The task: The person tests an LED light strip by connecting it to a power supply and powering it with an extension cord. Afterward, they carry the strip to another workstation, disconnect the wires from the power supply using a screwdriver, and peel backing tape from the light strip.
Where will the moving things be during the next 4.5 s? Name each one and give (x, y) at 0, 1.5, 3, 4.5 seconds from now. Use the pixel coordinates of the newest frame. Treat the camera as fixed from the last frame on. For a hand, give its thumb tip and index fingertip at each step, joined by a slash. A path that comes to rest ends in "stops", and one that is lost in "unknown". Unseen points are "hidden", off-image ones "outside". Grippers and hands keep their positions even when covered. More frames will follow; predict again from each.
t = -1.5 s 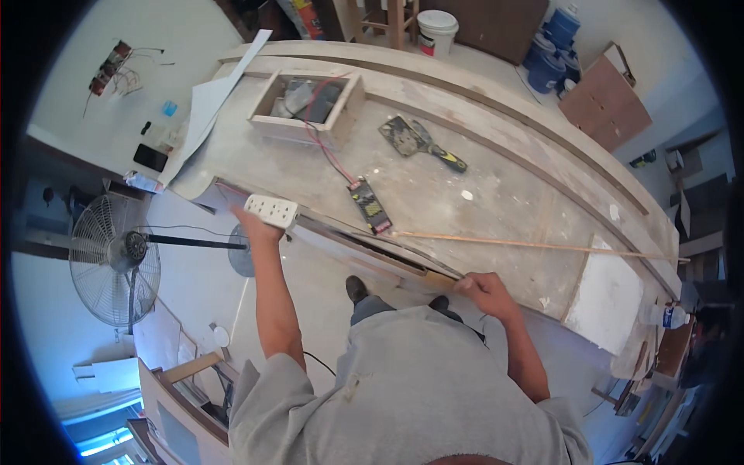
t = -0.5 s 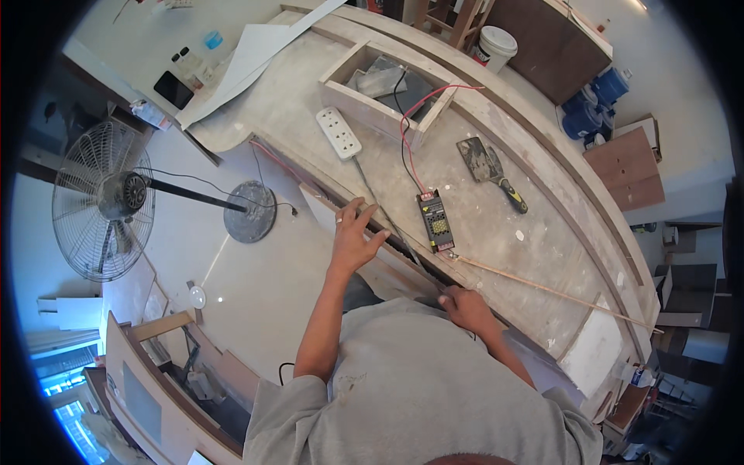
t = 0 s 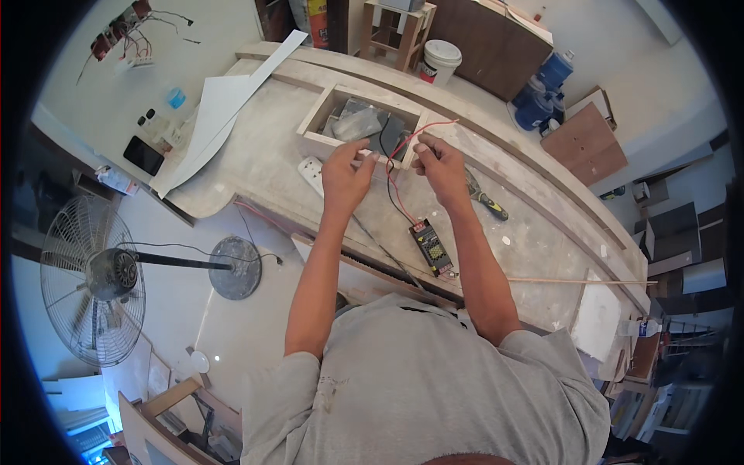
black power supply unit: (431, 246) (431, 246) (439, 243) (430, 228)
red wire: (399, 151) (370, 163) (369, 147) (377, 170)
black wire: (389, 166) (382, 180) (376, 170) (383, 185)
left hand: (375, 160)/(365, 151) (362, 169)/(361, 166) (403, 248)/(404, 232) (371, 178)/(370, 179)
right hand: (421, 145)/(418, 142) (391, 159)/(376, 158) (448, 258)/(437, 247) (378, 146)/(372, 159)

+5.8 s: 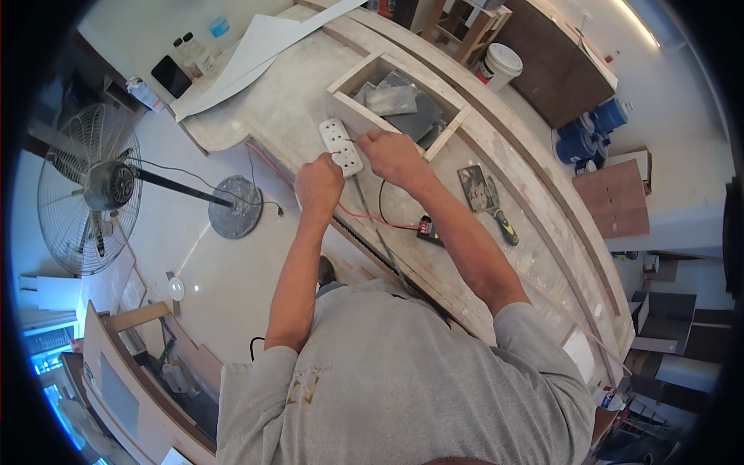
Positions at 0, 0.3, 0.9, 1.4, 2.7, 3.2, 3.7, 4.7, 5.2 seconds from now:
red wire: (363, 216) (364, 219) (369, 216) (360, 212) (304, 181) (302, 189) hidden hidden (313, 199)
black wire: (381, 193) (384, 196) (383, 198) (376, 197) (336, 208) (334, 216) (336, 203) (343, 217) (346, 225)
left hand: (333, 160)/(331, 159) (334, 163)/(332, 160) (339, 152)/(338, 149) (337, 146)/(335, 143) (322, 136)/(316, 139) (324, 141)/(320, 142) (326, 137)/(318, 142) (337, 138)/(330, 139) (327, 139)/(322, 137)
right hand: (371, 146)/(370, 140) (371, 153)/(370, 150) (371, 158)/(373, 158) (361, 157)/(363, 158) (331, 158)/(329, 154) (326, 160)/(326, 158) (337, 161)/(336, 157) (337, 154)/(340, 156) (333, 161)/(335, 162)

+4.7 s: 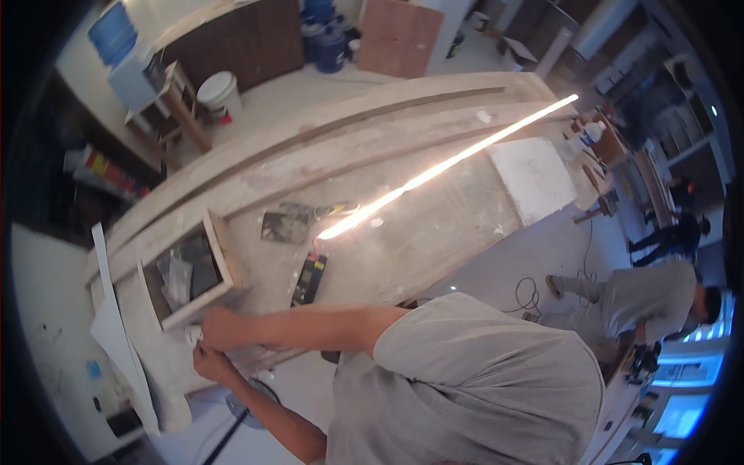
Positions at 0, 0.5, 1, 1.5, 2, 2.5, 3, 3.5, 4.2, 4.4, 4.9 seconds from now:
red wire: hidden (253, 369) (255, 381) (259, 378) (269, 359) (274, 350) (246, 366) (246, 366) (263, 359) (266, 360) (252, 364)
black wire: (274, 355) (280, 357) (282, 364) (256, 344) (256, 344) (256, 344) (256, 344) (256, 344) (281, 345) (284, 345) (281, 350)
left hand: (203, 336)/(204, 338) (202, 344)/(201, 344) (200, 352)/(201, 353) (198, 355)/(199, 358) (194, 352)/(198, 356) (156, 356)/(164, 359) outside (196, 403)/(163, 369) (209, 351)/(203, 343) stops
right hand: (216, 342)/(219, 339) (220, 350)/(222, 347) (225, 354)/(225, 348) (299, 363)/(286, 352) (374, 308)/(373, 302) (378, 295)/(377, 291) (417, 309)/(423, 303) (389, 308)/(391, 306) (229, 333)/(224, 332) (230, 331)/(226, 330) (228, 340)/(229, 335)

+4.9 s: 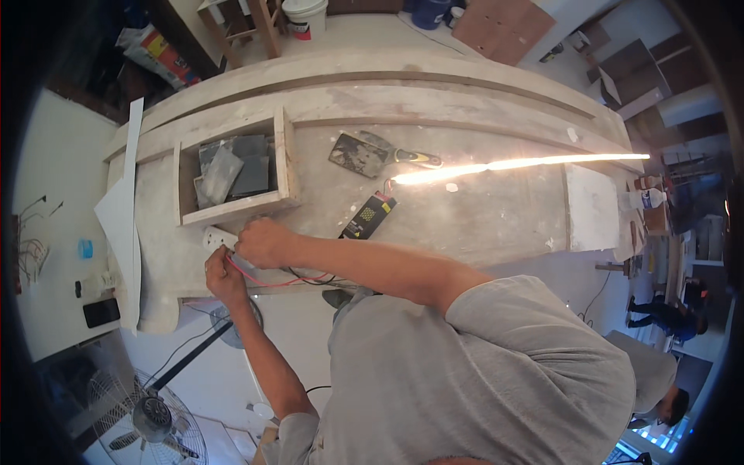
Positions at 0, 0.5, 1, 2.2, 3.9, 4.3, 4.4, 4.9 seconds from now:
red wire: (267, 284) (261, 287) hidden (293, 281) (254, 287) (271, 285) (271, 287) hidden

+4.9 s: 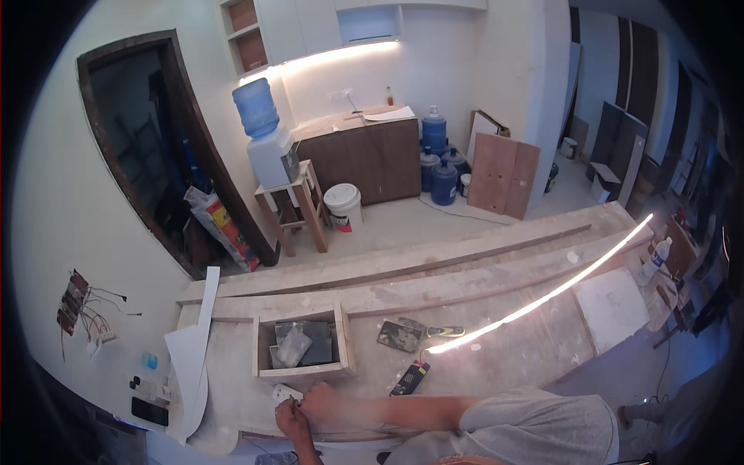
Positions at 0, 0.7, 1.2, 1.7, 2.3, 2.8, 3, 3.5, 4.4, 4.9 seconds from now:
left hand: (293, 402)/(292, 398) (287, 404)/(284, 398) (285, 409)/(279, 402) (285, 415)/(277, 407) stops
right hand: (309, 406)/(313, 404) (305, 410)/(311, 408) (304, 415)/(307, 413) (301, 420)/(303, 418) stops

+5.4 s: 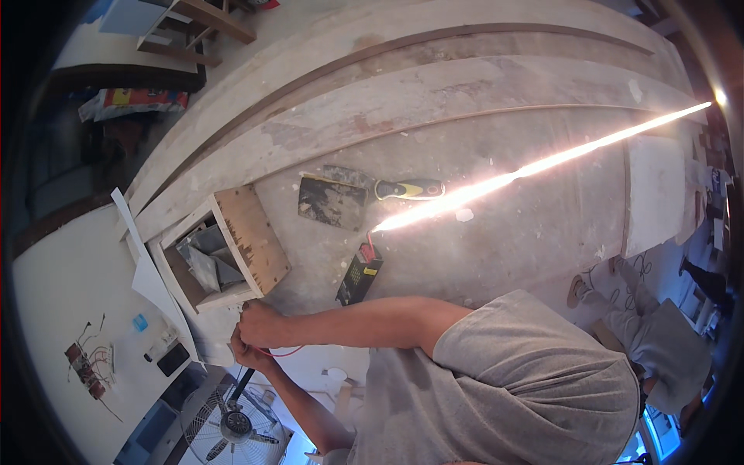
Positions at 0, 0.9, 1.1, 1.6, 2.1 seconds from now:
red wire: (285, 353) (289, 345) (284, 337) hidden hidden
left hand: (252, 326)/(241, 322) (253, 318)/(241, 316) (253, 315)/(240, 313) (249, 303)/(238, 296) (245, 304)/(236, 303)
right hand: (260, 332)/(262, 329) (260, 327)/(263, 323) (260, 326)/(263, 321) (260, 317)/(261, 311) (255, 306)/(256, 299)

